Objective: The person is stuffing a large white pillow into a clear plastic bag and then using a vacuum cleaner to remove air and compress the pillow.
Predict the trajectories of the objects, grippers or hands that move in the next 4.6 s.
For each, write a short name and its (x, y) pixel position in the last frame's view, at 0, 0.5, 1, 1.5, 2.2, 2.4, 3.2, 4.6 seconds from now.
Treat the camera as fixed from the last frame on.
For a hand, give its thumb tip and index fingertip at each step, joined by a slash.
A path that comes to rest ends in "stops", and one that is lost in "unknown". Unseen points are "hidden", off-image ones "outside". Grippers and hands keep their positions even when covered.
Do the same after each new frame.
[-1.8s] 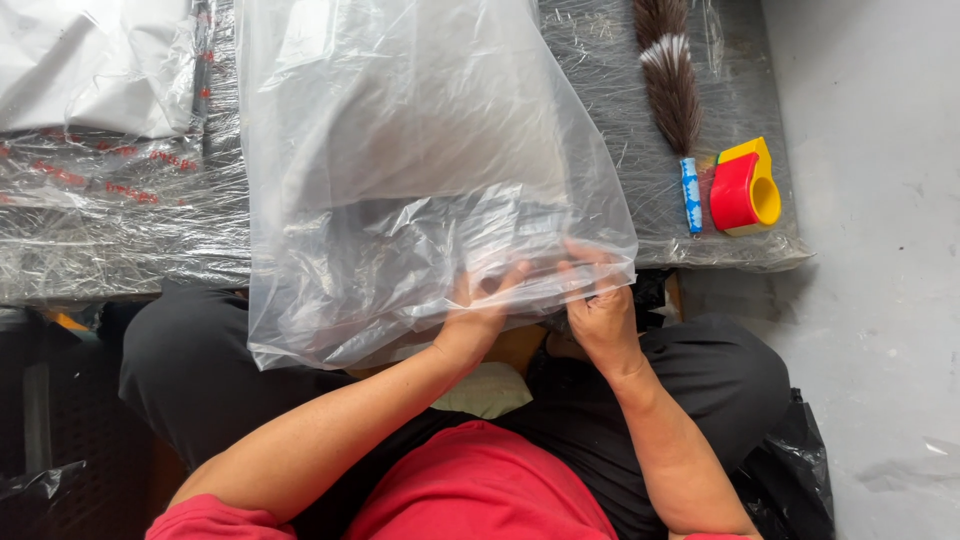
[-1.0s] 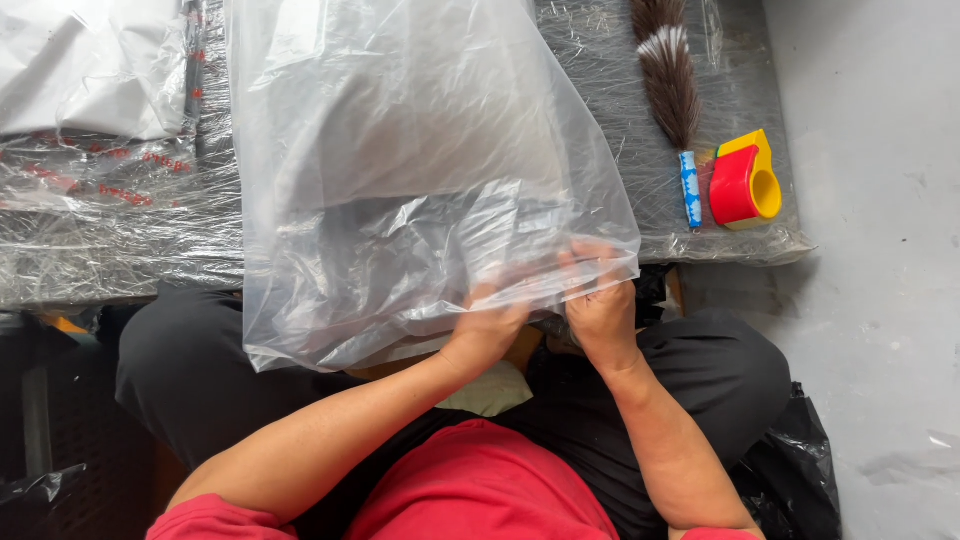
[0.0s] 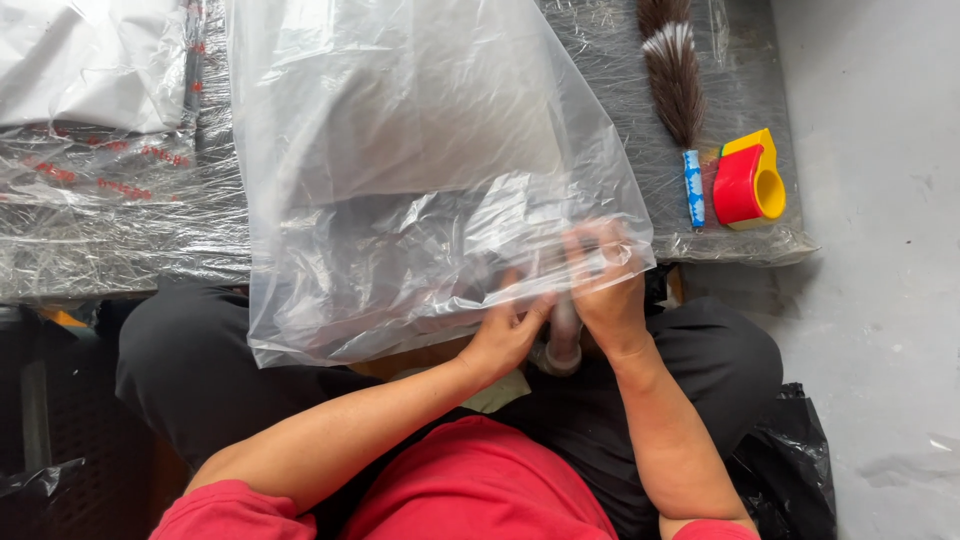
clear plastic bag holding a white pillow: (427, 172) (431, 168) (423, 154) (417, 151) (406, 156) (408, 157) (396, 161) (372, 162)
vacuum hose with grey nozzle: (562, 327) (554, 334) (551, 327) (546, 333) (533, 338) (533, 341) (518, 340) (514, 344)
left hand: (560, 300)/(543, 278) (547, 293)/(526, 258) (533, 284)/(521, 258) (528, 290)/(516, 262) (508, 283)/(500, 262) (515, 289)/(502, 269) (475, 274)/(524, 288) (486, 277)/(490, 258)
right hand: (558, 234)/(571, 235) (554, 247)/(555, 234) (556, 241)/(561, 233) (551, 238)/(563, 222) (535, 250)/(545, 230) (532, 246)/(543, 227) (532, 270)/(511, 258) (517, 298)/(512, 248)

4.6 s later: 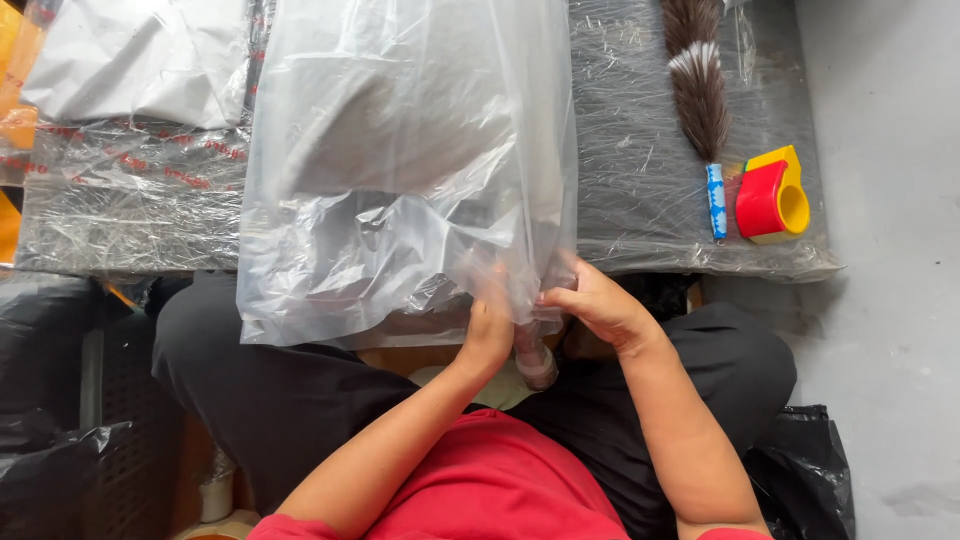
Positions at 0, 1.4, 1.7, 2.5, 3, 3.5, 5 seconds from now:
clear plastic bag holding a white pillow: (410, 165) (400, 166) (397, 165) (393, 167) (397, 179) (420, 171) (434, 171)
vacuum hose with grey nozzle: (530, 341) (532, 339) (534, 335) (540, 332) stops
left hand: (506, 277)/(511, 261) (504, 266)/(505, 266) (506, 276)/(504, 266) (532, 314)/(502, 282) (430, 308)/(444, 270) (471, 313)/(490, 286) (435, 280)/(400, 266)
right hand: (535, 299)/(532, 253) (528, 263)/(520, 248) (526, 268)/(517, 252) (503, 260)/(504, 250) (512, 253)/(509, 246) (505, 248)/(502, 235) (517, 265)/(513, 239)

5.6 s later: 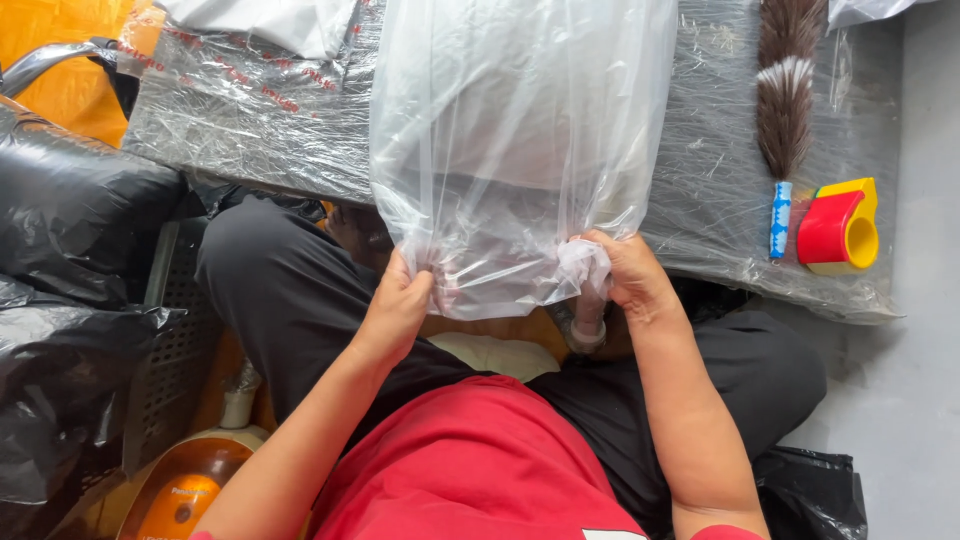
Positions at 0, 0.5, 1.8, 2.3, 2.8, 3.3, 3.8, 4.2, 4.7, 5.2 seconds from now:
vacuum hose with grey nozzle: (590, 312) (571, 315) (572, 322) (570, 319) (572, 324) (572, 324) (574, 331) (571, 332) (570, 330) (560, 335)
left hand: (437, 281)/(446, 245) (486, 254)/(484, 252) (506, 259)/(486, 249) (526, 250)/(514, 261) (533, 273)/(519, 259) (537, 279)/(512, 262) (563, 285)/(529, 260) (481, 251)/(475, 254) (504, 262)/(495, 264) (524, 275)/(514, 288)
right hand: (580, 245)/(580, 226) (568, 250)/(568, 229) (562, 249)/(559, 244) (556, 250)/(553, 236) (550, 279)/(547, 248) (545, 276)/(545, 238) (529, 258)/(532, 245) (542, 260)/(549, 243) (545, 269)/(550, 240) (513, 254)/(531, 229)

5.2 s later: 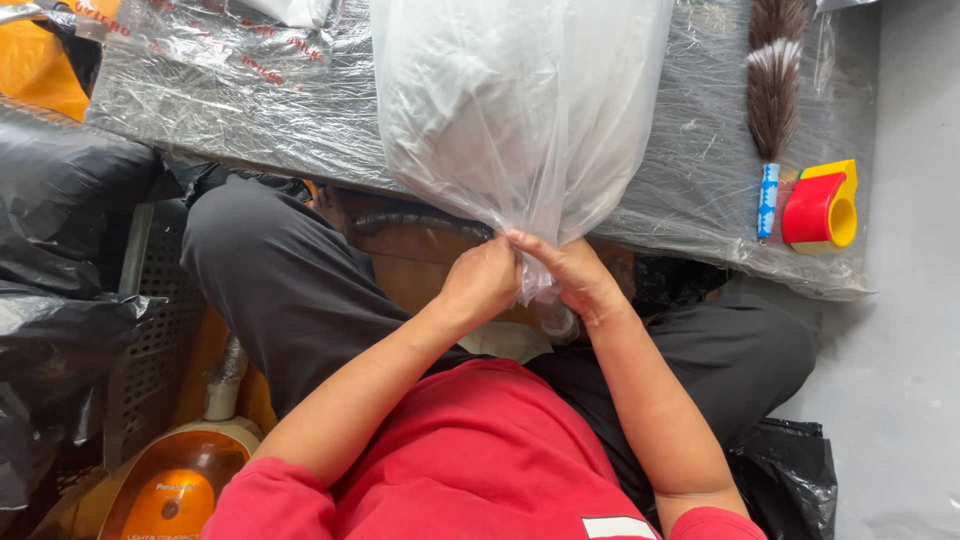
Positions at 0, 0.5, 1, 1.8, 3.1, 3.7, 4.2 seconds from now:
clear plastic bag holding a white pillow: (521, 117) (523, 120) (523, 114) (519, 99) (570, 113) (566, 119) (579, 90)
left hand: (518, 256)/(507, 270) (538, 289)/(521, 269) (552, 217)/(504, 250) (568, 213)/(527, 251) (528, 155)/(486, 167) (555, 273)/(535, 267) (558, 273)/(547, 288)
right hand: (510, 234)/(525, 209) (507, 240)/(523, 215) (514, 232)/(528, 204) (518, 247)/(533, 218) (532, 249)/(534, 242) (528, 239)/(537, 245) (526, 232)/(535, 247)

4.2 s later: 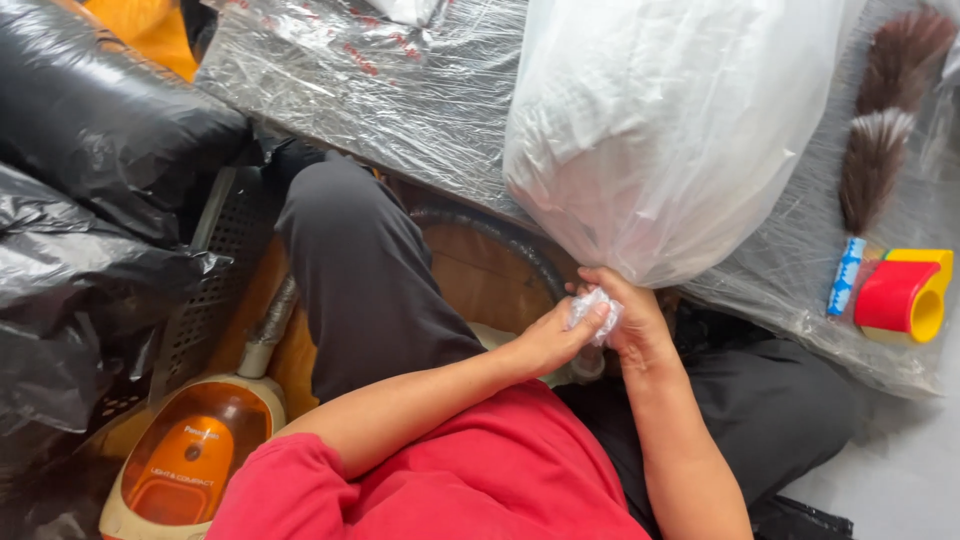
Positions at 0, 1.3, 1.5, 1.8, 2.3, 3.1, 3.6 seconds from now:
clear plastic bag holding a white pillow: (667, 135) (602, 194) (619, 188) (614, 195) (697, 145) (666, 111) (649, 143)
vacuum hose with grey nozzle: (586, 360) (601, 344) (631, 324) (622, 327) (597, 370) (614, 362) hidden
left hand: (608, 311)/(590, 321) (264, 347)/(269, 338) (190, 489)/(185, 506) outside (214, 487)/(201, 488) (714, 68)/outside (676, 100)/(653, 19)
right hand: (584, 264)/(590, 280) (612, 256)/(616, 264) (636, 232)/(645, 248) (633, 231)/(636, 246) (610, 285)/(612, 298) (593, 288)/(590, 287) (583, 288)/(580, 287)

